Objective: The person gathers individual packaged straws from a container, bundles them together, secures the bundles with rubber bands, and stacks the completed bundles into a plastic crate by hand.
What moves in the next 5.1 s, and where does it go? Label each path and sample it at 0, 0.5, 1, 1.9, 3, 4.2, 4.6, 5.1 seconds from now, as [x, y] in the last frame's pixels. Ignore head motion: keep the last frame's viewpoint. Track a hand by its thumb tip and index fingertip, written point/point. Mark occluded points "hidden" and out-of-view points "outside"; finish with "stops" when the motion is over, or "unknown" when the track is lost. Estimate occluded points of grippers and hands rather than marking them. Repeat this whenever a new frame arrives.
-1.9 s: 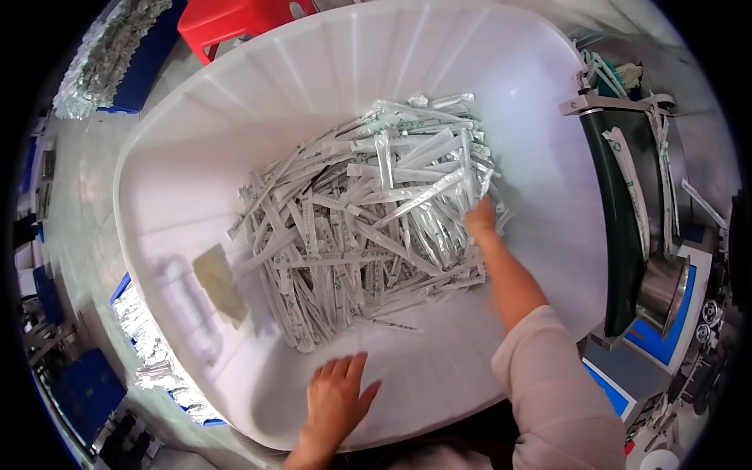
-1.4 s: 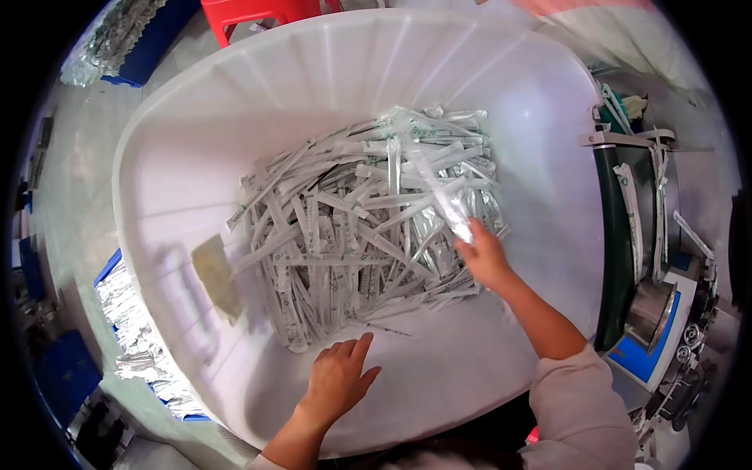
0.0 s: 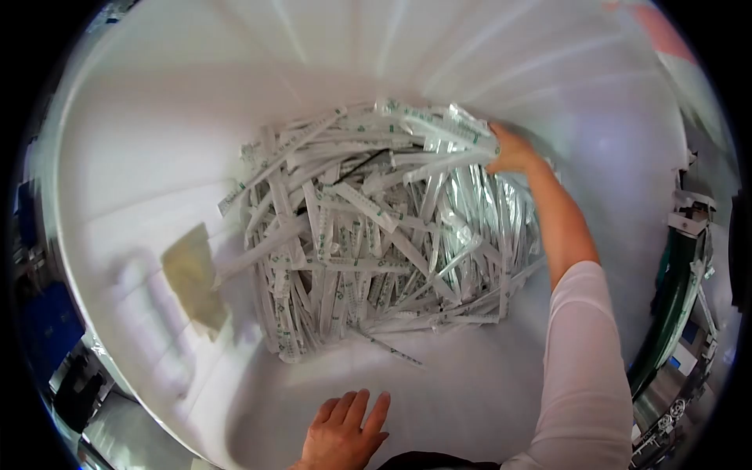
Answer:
bundle of wrapped straws: [452, 141] [556, 116] outside outside outside outside outside outside
single wrapped straw: hidden hidden hidden [725, 311] [725, 311] [724, 259] hidden hidden
left hand: [376, 439]/[381, 398] [372, 432]/[370, 405] outside outside outside outside outside outside
right hand: [488, 171]/[489, 129] [583, 110]/[572, 79] outside outside outside [725, 259]/[724, 260] unknown

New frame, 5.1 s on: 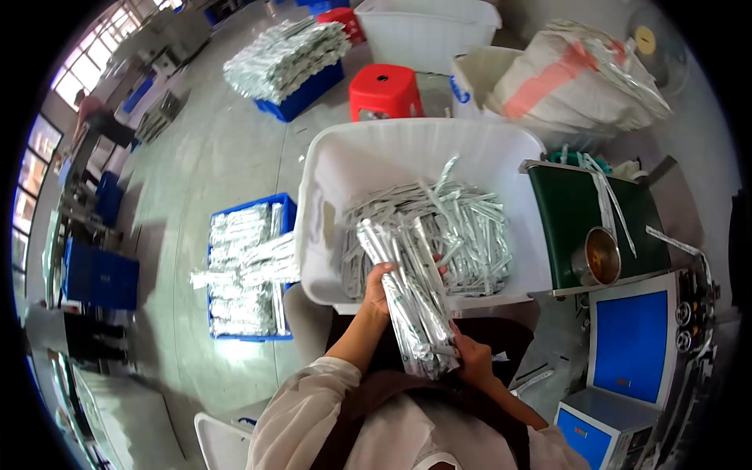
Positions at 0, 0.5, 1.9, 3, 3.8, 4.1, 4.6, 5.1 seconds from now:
bundle of wrapped straws: [409, 300] [384, 301] [402, 323] [387, 318] [411, 305] [429, 299] [436, 302] [388, 315]
left hand: [391, 263]/[425, 249] [375, 271]/[395, 254] [405, 311]/[434, 294] [384, 313]/[402, 294] [426, 312]/[434, 299] [435, 326]/[449, 305] [426, 336]/[446, 317] [390, 327]/[418, 309]
right hand: [451, 350]/[451, 322] [425, 321]/[423, 284] [384, 268]/[370, 235] [466, 202]/[469, 200] [604, 245]/[603, 247] [472, 285]/[472, 286] [441, 242]/[441, 244] [413, 285]/[419, 245]

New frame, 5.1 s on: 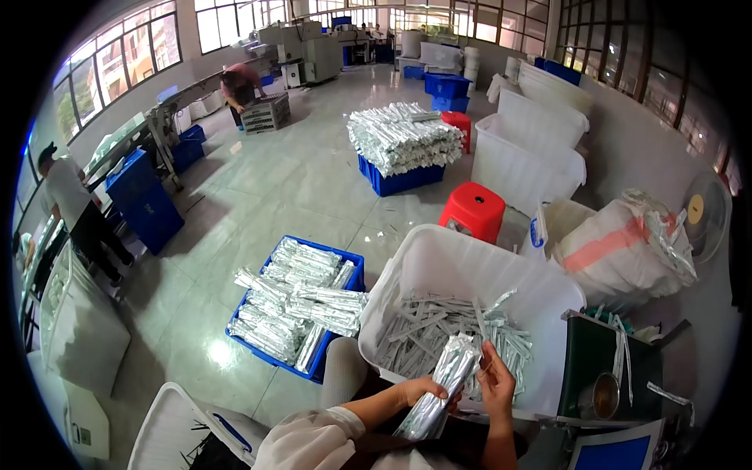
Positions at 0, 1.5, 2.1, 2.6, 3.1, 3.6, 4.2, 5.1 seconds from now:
bundle of wrapped straws: [441, 388] [407, 366] [318, 327] stops
bundle of wrapped straws: hidden hidden hidden hidden hidden [510, 359] [505, 351] [441, 371]
left hand: [444, 396]/[464, 392] [411, 420]/[413, 397] [335, 327]/[325, 335] [316, 327]/[308, 325] [426, 333]/[428, 319] [428, 340]/[433, 322] [428, 337]/[433, 321] [443, 351]/[468, 353]
right hand: [477, 369]/[490, 343] [391, 373]/[389, 365] [416, 365]/[418, 355] [453, 372]/[457, 364] [496, 374]/[515, 374] [493, 367]/[515, 369] [497, 368]/[514, 362] [432, 389]/[430, 386]

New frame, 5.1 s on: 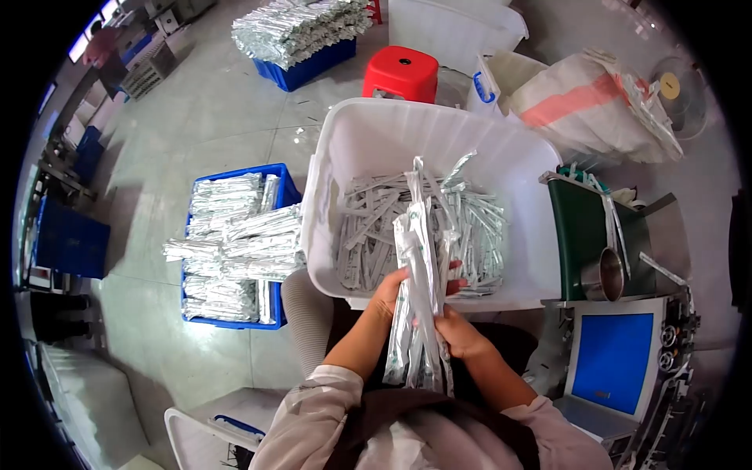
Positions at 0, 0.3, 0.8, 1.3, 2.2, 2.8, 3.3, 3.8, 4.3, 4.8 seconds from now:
bundle of wrapped straws: [419, 288] [415, 302] [419, 300] [451, 319] [454, 329] [487, 338] [486, 333] [469, 308] [453, 286] [410, 323]
left hand: [416, 265]/[447, 255] [425, 290]/[434, 289] [434, 295]/[437, 293] [447, 313]/[480, 306] [476, 313]/[479, 307] [507, 352]/[512, 331] [507, 350]/[514, 334] unknown
right hand: [416, 314]/[411, 305] [437, 356]/[443, 326] [429, 338]/[440, 332] [455, 234]/[442, 237] [457, 384]/[438, 355] [591, 267]/[584, 265] [594, 269]/[592, 267] unknown

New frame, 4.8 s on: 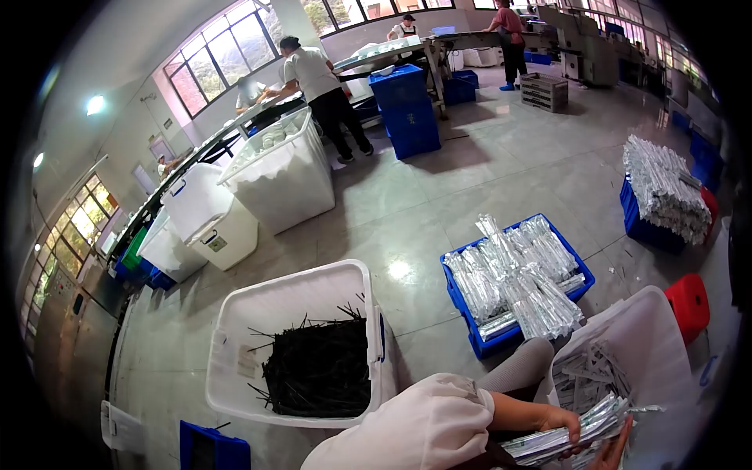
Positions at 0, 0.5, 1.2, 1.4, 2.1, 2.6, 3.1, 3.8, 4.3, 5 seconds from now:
bundle of wrapped straws: [570, 435] [573, 446] [504, 261] [483, 233] [496, 250] stops
bundle of wrapped straws: hidden hidden hidden hidden hidden [557, 374] [558, 378] [603, 363] [624, 325] [616, 328]
left hand: [573, 437]/[581, 446] [574, 464]/[587, 465] [517, 286]/[504, 273] [497, 245]/[482, 240] [600, 291]/[596, 273] [625, 330]/[626, 312] [621, 332]/[625, 319] [628, 340]/[628, 320] [628, 336]/[622, 327] [625, 316]/[627, 321]
right hand: [610, 441]/[629, 426] [617, 440]/[638, 404] [565, 382]/[574, 371] [560, 400]/[566, 395] [578, 415]/[577, 420] [549, 367]/[559, 391] [552, 370]/[556, 380] [600, 364]/[591, 359] [565, 405]/[563, 417] [596, 404]/[589, 410]

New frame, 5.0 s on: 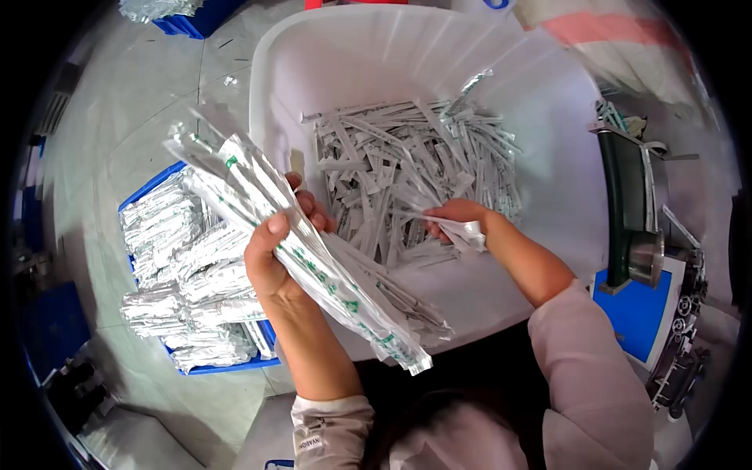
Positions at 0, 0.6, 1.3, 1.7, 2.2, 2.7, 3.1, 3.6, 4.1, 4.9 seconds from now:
bundle of wrapped straws: [300, 247] [441, 385] [502, 443] [511, 436] [537, 421] [548, 426] [546, 432] [535, 422] [495, 443] [534, 464]
left hand: [276, 223]/[295, 177] [444, 385]/[460, 333] [498, 458]/[537, 395] [526, 446]/[540, 394] [541, 424]/[558, 384] [556, 431]/[563, 390] [552, 437]/[562, 397] [555, 430]/[568, 388] [513, 450]/[535, 414] [544, 447]/[556, 427]
right hand: [423, 215]/[426, 226] [476, 403]/[479, 394] [479, 428]/[461, 405] [505, 469]/[477, 458] [657, 255]/[656, 249] [652, 252]/[647, 248] [653, 248]/[654, 247] [566, 401]/[587, 379] [581, 331]/[583, 344] outside

